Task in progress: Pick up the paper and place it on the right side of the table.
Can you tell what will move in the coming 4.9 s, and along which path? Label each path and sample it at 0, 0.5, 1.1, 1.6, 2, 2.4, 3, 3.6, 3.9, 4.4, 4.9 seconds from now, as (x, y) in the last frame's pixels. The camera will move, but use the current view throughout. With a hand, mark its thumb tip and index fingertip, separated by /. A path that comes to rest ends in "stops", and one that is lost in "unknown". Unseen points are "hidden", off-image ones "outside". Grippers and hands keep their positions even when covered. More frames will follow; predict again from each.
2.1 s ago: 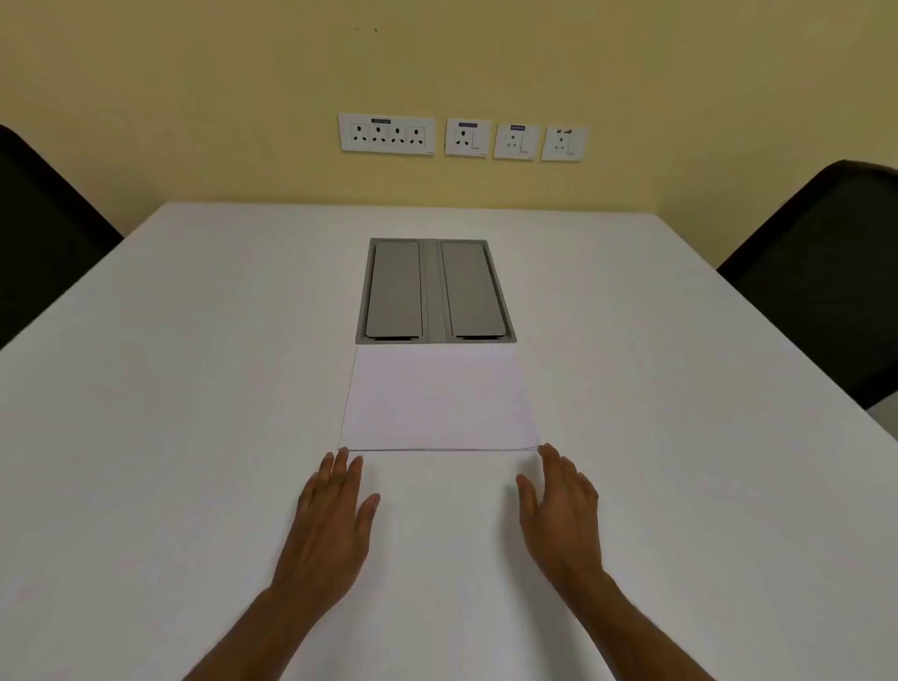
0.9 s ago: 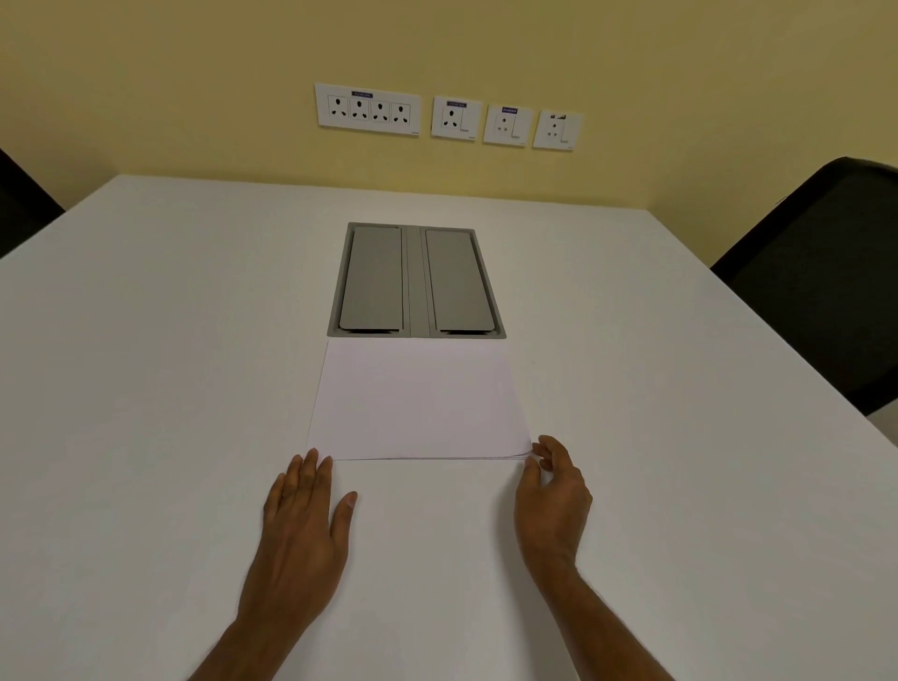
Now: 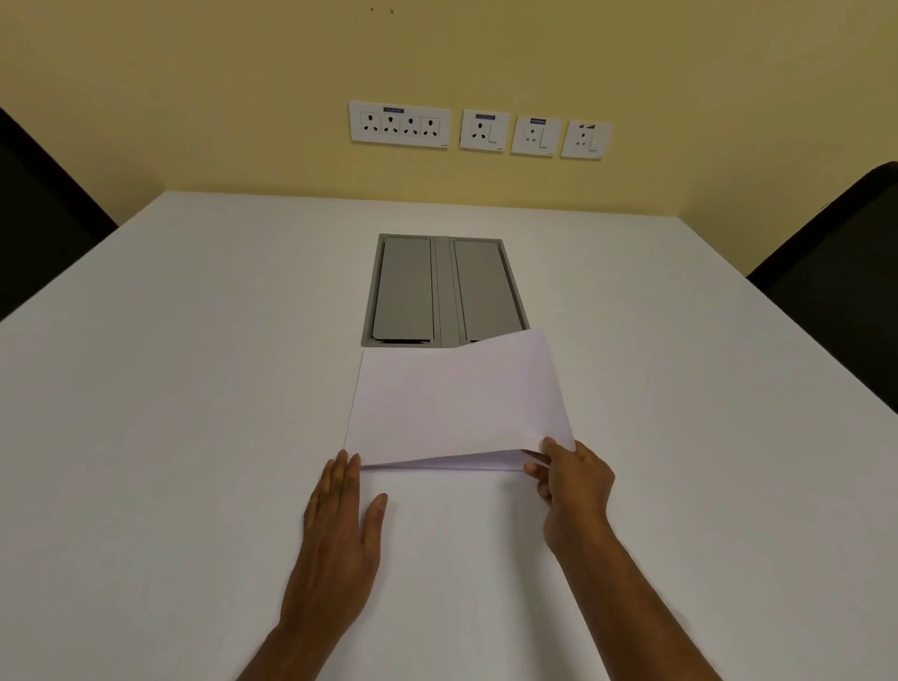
white paper sheet: (457, 399) (488, 414) hidden hidden hidden hidden hidden hidden hidden hidden hidden
left hand: (377, 503)/(352, 453) (336, 483)/(339, 453) unknown
right hand: (547, 447)/(544, 441) (611, 499)/(613, 490) unknown

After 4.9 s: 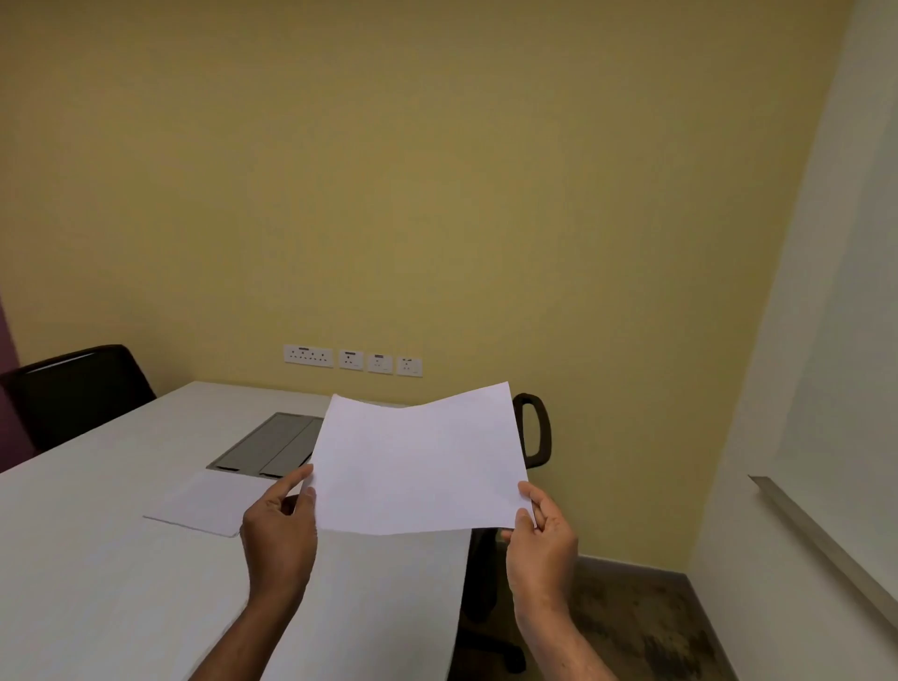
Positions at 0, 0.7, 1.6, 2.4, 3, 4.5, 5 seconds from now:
white paper sheet: (420, 466) (436, 438) (403, 454) (415, 483) (419, 481) (398, 491) (398, 491)
left hand: (308, 486)/(311, 467) (353, 467)/(358, 452) (348, 475)/(356, 461) (361, 497)/(372, 486) (383, 488)/(379, 478) (396, 485)/(381, 468) (398, 454)/(383, 433)
right hand: (525, 511)/(524, 484) (507, 466)/(503, 447) (452, 475)/(451, 463) (454, 505)/(453, 497) (449, 507)/(455, 492) (434, 490)/(448, 478) (431, 456)/(443, 438)

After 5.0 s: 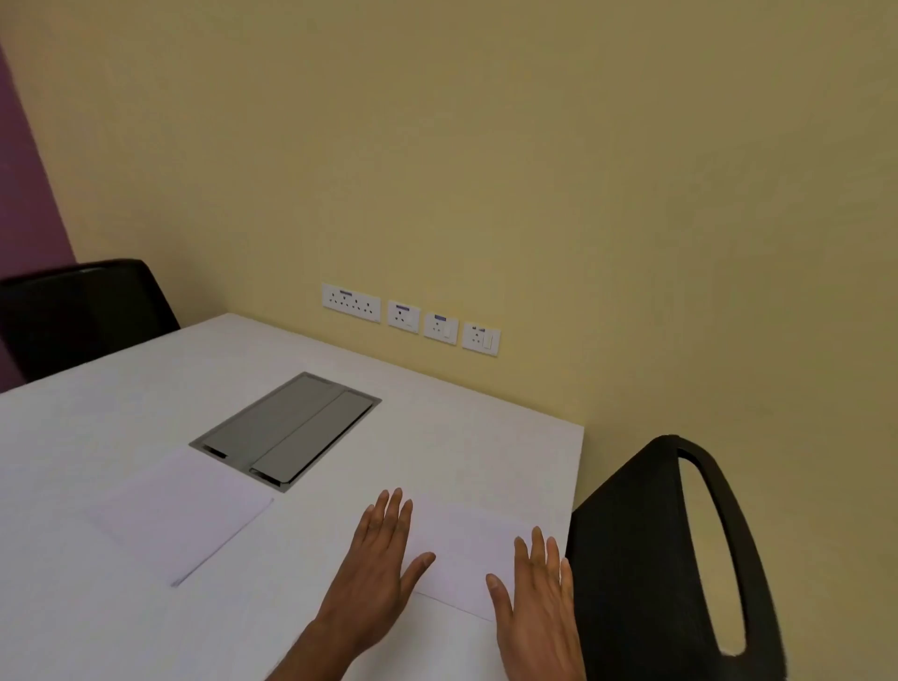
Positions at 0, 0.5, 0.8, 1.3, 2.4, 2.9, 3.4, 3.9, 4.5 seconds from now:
left hand: (428, 556)/(408, 496) outside/(328, 553) outside unknown
right hand: (494, 569)/(522, 526) outside/(567, 583) outside unknown

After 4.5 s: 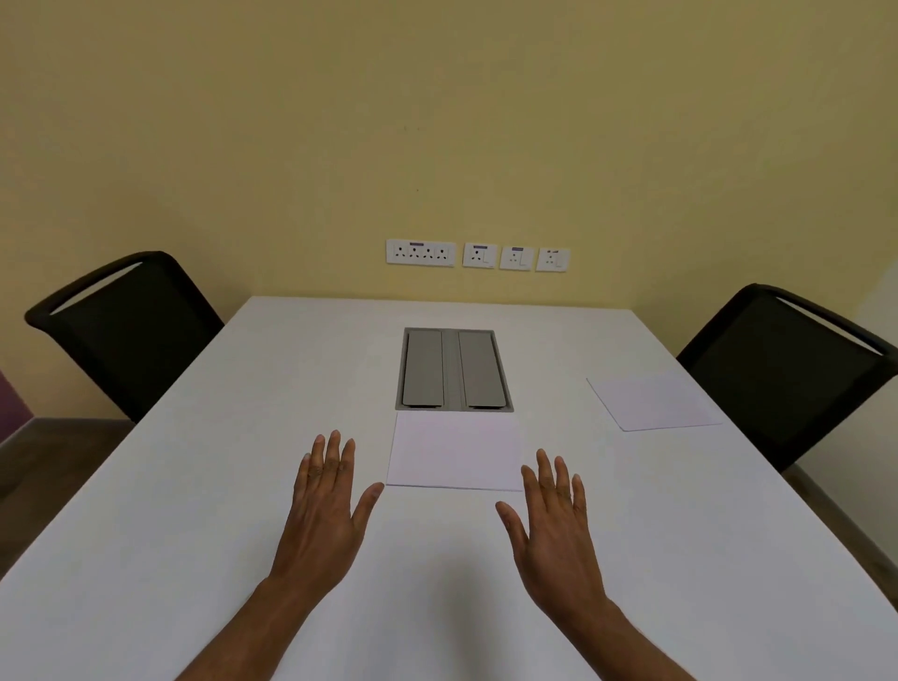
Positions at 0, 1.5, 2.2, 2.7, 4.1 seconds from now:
white paper sheet: (455, 449) (455, 449) (455, 449) (455, 448) (486, 438)
left hand: (375, 488)/(347, 439) (393, 478)/(387, 463) (392, 481)/(385, 463) (395, 489)/(388, 467) (410, 442)/(392, 415)
right hand: (506, 505)/(528, 461) (497, 494)/(513, 479) (496, 494)/(514, 476) (503, 474)/(519, 459) (552, 499)/(559, 481)

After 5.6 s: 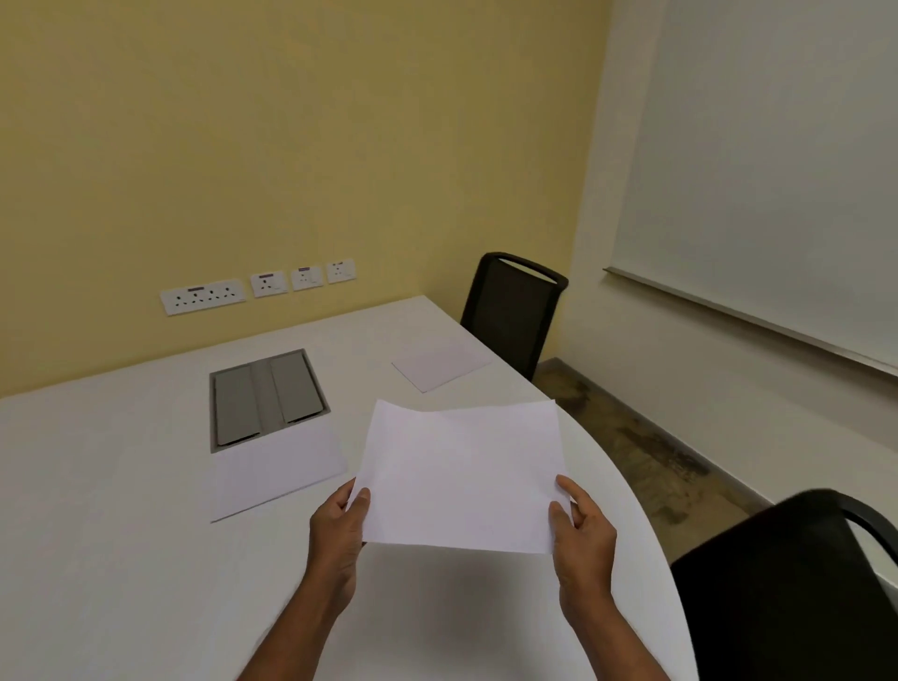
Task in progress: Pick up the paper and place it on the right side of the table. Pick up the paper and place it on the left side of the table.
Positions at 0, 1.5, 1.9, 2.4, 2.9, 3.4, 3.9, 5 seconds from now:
white paper sheet: (464, 476) (564, 588) (568, 582) (570, 581) (544, 578) (544, 578) hidden hidden
left hand: (364, 494)/(362, 478) (485, 611)/(481, 578) (489, 609)/(488, 578) (482, 609)/(490, 580) (478, 587)/(481, 556) (436, 531)/(432, 499) (284, 468)/(271, 421) (11, 494)/outside
right hand: (554, 505)/(556, 481) (648, 661)/(654, 639) (648, 660)/(657, 641) (642, 668)/(653, 650) (633, 644)/(643, 627) (566, 549)/(577, 563) (475, 453)/(493, 431) (205, 407)/(226, 371)

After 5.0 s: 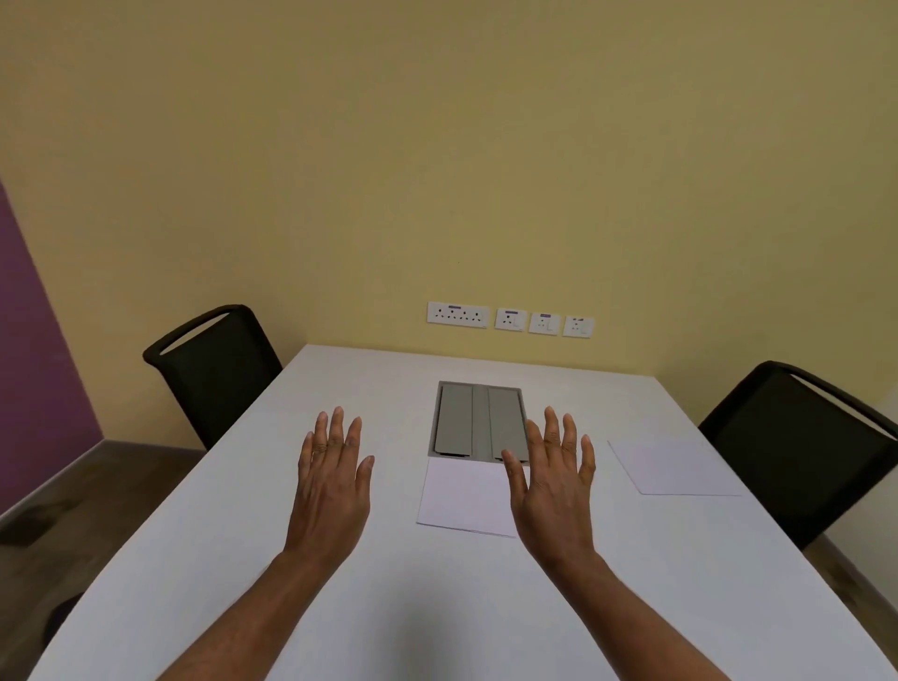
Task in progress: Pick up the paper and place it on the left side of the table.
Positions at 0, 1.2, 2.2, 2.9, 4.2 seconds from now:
white paper sheet: (474, 496) (474, 496) (474, 496) (482, 495) (474, 521)
left hand: (368, 460)/(356, 421) (429, 531)/(420, 511) (421, 523)/(415, 506) (421, 529)/(417, 508) (406, 557)/(404, 516)
right hand: (513, 453)/(532, 422) (536, 546)/(545, 535) (532, 537)/(547, 534) (533, 514)/(534, 518) (555, 558)/(550, 543)

